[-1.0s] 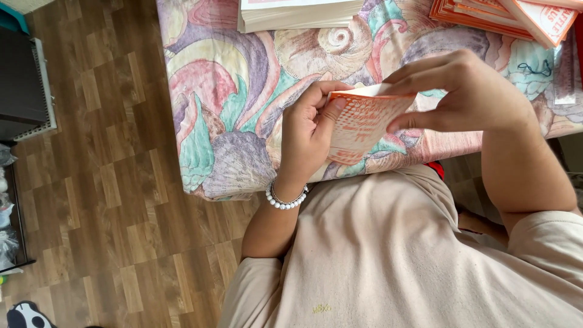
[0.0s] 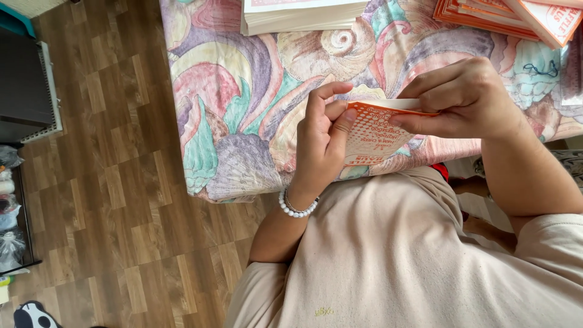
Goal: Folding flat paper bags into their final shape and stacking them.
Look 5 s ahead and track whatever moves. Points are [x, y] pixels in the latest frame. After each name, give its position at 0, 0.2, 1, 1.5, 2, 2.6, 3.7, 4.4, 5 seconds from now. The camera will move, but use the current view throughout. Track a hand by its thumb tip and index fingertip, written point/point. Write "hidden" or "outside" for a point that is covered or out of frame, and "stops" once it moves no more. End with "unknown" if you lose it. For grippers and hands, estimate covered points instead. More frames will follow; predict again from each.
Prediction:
orange and white printed paper bag: [378, 130] [377, 129] [372, 116] [377, 119] [359, 81] [352, 92] [356, 101] stops
left hand: [350, 108]/[349, 90] [339, 104]/[338, 94] [336, 103]/[339, 97] [346, 103]/[345, 94] [313, 77]/[311, 71] [306, 103]/[301, 97] [324, 132]/[318, 100] [324, 133]/[319, 102] [323, 136]/[322, 96]
right hand: [390, 121]/[417, 122] [402, 99]/[415, 79] [404, 91]/[418, 41] [405, 87]/[418, 41] [337, 128]/[352, 100] [327, 121]/[328, 112] [350, 132]/[350, 133] [332, 102]/[322, 86] [361, 124]/[360, 126]

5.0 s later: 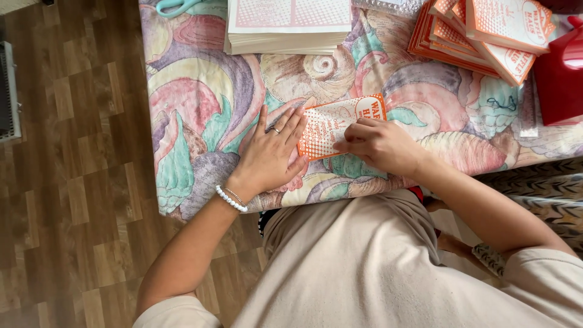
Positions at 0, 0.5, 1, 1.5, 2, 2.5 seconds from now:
left hand: [306, 159]/[306, 119] [305, 161]/[310, 120] [305, 160]/[315, 123] [306, 164]/[317, 126] [305, 165]/[317, 127] [307, 165]/[323, 127]
right hand: [344, 149]/[343, 150] [320, 129]/[319, 108] [387, 115]/[380, 97] [358, 145]/[359, 145] [370, 113]/[367, 106] [349, 112]/[353, 105]

